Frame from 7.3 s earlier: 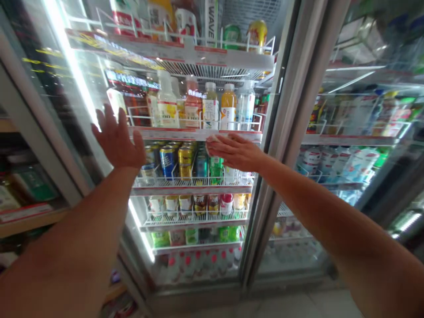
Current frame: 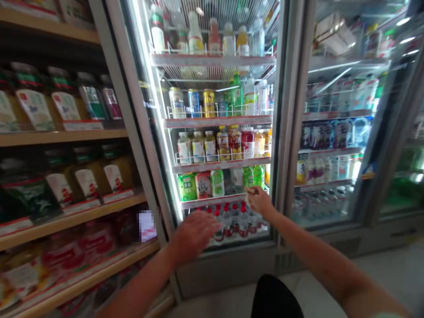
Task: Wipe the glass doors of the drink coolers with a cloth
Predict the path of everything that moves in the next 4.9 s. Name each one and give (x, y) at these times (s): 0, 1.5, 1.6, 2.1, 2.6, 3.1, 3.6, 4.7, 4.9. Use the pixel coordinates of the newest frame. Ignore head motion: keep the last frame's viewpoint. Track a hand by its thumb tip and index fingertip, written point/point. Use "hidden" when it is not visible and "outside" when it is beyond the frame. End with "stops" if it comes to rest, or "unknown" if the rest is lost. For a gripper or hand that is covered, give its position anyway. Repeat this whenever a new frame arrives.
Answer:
beige patterned cloth: (252, 192) (250, 131) (241, 136) (250, 133) (248, 132) (248, 134) (234, 138) (231, 117) (217, 128)
left hand: (209, 230)/(221, 226) (195, 166)/(188, 152) (195, 166)/(187, 152) (193, 160)/(185, 147) (203, 147)/(196, 132) stops
right hand: (248, 194)/(250, 193) (243, 140)/(245, 127) (236, 147)/(235, 134) (242, 141)/(244, 129) (245, 141)/(244, 130) (244, 143)/(243, 131) (234, 147)/(227, 139) (225, 127)/(221, 116) (217, 139)/(209, 130)

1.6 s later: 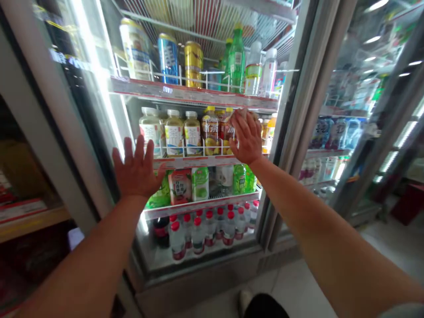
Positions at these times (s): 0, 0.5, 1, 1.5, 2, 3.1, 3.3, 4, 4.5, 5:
beige patterned cloth: (240, 123) (255, 120) (251, 118) (252, 121) (230, 125) (229, 90) (205, 106) (228, 94) (208, 105) (202, 113)
left hand: (165, 164)/(152, 142) (161, 155)/(146, 131) (181, 134)/(169, 106) (181, 133)/(169, 108) (180, 132)/(173, 112) (181, 133)/(172, 108) stops
right hand: (232, 139)/(232, 119) (242, 131)/(246, 113) (246, 131)/(244, 115) (244, 134)/(243, 116) (229, 139)/(220, 126) (219, 105)/(213, 86) (204, 124)/(192, 108) (219, 111)/(217, 89) (205, 124)/(197, 106) (201, 131)/(190, 116)

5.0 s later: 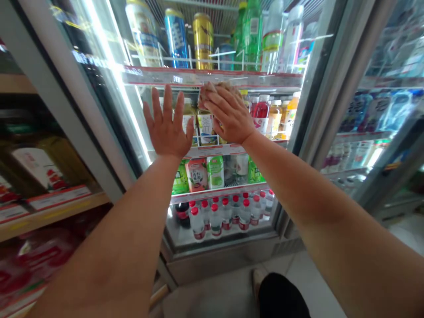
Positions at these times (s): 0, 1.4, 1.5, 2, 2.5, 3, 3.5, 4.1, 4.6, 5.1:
beige patterned cloth: (215, 97) (233, 89) (221, 102) (213, 111) (215, 109) (232, 98) (212, 115) (223, 109) (209, 123) (219, 118)
right hand: (215, 117)/(202, 102) (229, 110)/(223, 92) (219, 120)/(211, 104) (214, 128)/(203, 114) (215, 128)/(204, 113) (221, 115)/(219, 97) (212, 132)/(201, 118) (216, 127)/(211, 111) (209, 140)/(197, 127) (213, 136)/(207, 119)

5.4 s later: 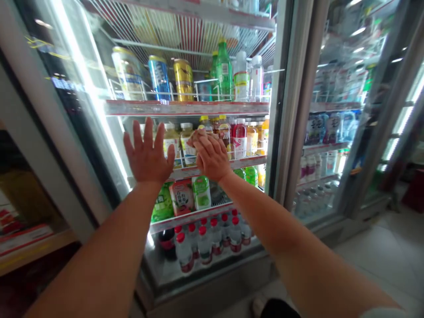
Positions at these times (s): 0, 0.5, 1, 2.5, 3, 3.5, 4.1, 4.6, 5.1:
beige patterned cloth: (201, 141) (194, 145) (167, 141) (182, 134) (185, 138) (162, 111) (165, 134) (180, 149) (157, 131)
left hand: (174, 147)/(163, 124) (173, 147)/(164, 124) (170, 148)/(166, 127) (184, 147)/(192, 132) (182, 149)/(197, 140) (169, 133)/(176, 115) (169, 151)/(175, 130) (176, 162)/(193, 149) (167, 150)/(172, 131)
right hand: (197, 157)/(191, 143) (195, 160)/(186, 148) (163, 159)/(164, 132) (217, 165)/(213, 149) stops

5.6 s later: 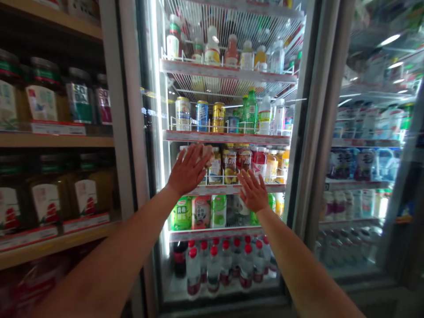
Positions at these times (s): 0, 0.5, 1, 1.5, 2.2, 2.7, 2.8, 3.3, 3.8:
beige patterned cloth: (203, 155) (221, 174) (218, 156) (223, 160) (225, 144) (238, 162) (227, 146) (224, 155) (184, 114)
left hand: (205, 171)/(212, 155) (215, 182)/(227, 172) (218, 171)/(228, 159) (225, 173)/(231, 159) (229, 161)/(233, 146) (234, 173)/(243, 161) (229, 161)/(235, 147) (228, 167)/(231, 153) (197, 133)/(188, 113)
right hand: (240, 189)/(238, 175) (240, 188)/(238, 175) (240, 188)/(238, 174) (240, 189)/(237, 175) (241, 188)/(239, 175) (242, 188)/(240, 175) (242, 188)/(240, 175) (248, 171)/(243, 158) (254, 144)/(250, 129)

